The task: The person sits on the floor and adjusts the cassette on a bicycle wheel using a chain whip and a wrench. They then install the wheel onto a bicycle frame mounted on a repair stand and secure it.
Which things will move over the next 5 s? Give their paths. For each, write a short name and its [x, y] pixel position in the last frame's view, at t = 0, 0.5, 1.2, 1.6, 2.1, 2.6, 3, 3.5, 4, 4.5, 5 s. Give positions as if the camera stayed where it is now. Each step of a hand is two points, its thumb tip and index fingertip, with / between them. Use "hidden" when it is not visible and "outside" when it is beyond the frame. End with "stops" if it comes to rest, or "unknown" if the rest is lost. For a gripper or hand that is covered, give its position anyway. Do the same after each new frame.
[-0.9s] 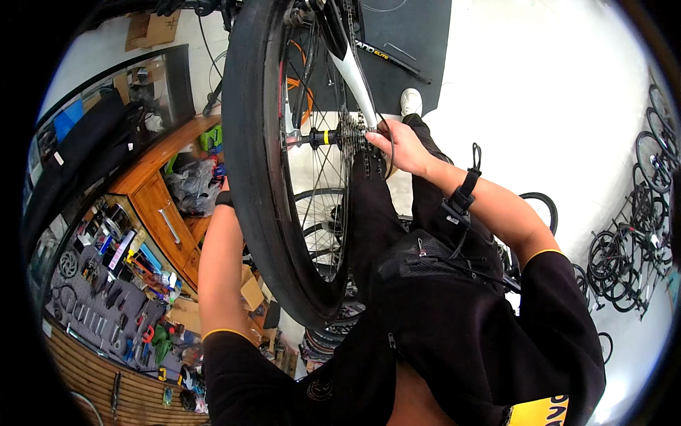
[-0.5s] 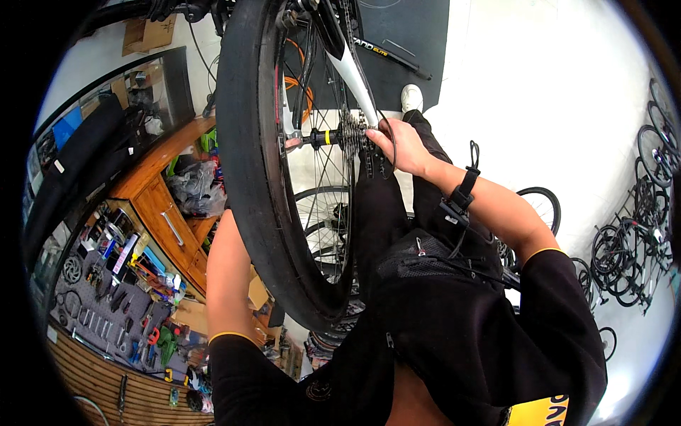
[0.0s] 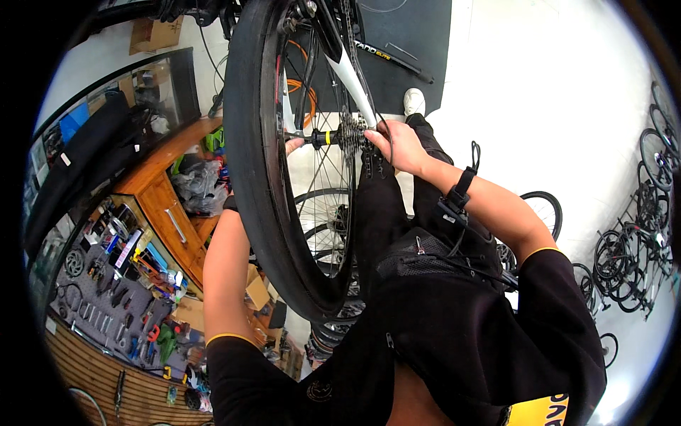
black bicycle rear wheel: [303, 149] [305, 148] [309, 148] [308, 147] [351, 141] [352, 138] [357, 141] [356, 143] [351, 147] [352, 147] [320, 158]
left hand: [297, 141]/[287, 141] [296, 133]/[282, 139] [299, 142]/[288, 136] [279, 122]/[281, 125] [271, 106]/[297, 114] [271, 106]/[310, 114] [271, 107]/[311, 116] [264, 105]/[314, 122] [264, 109]/[313, 121] [273, 111]/[311, 122] [252, 207]/[269, 200]
right hand: [366, 134]/[382, 140] [365, 133]/[380, 142] [366, 134]/[381, 140] [366, 134]/[383, 140] [381, 136]/[391, 139] [379, 137]/[400, 143] [388, 149]/[387, 135] [385, 134]/[400, 141] [384, 137]/[388, 130] [378, 133]/[393, 138] [370, 129]/[390, 138]

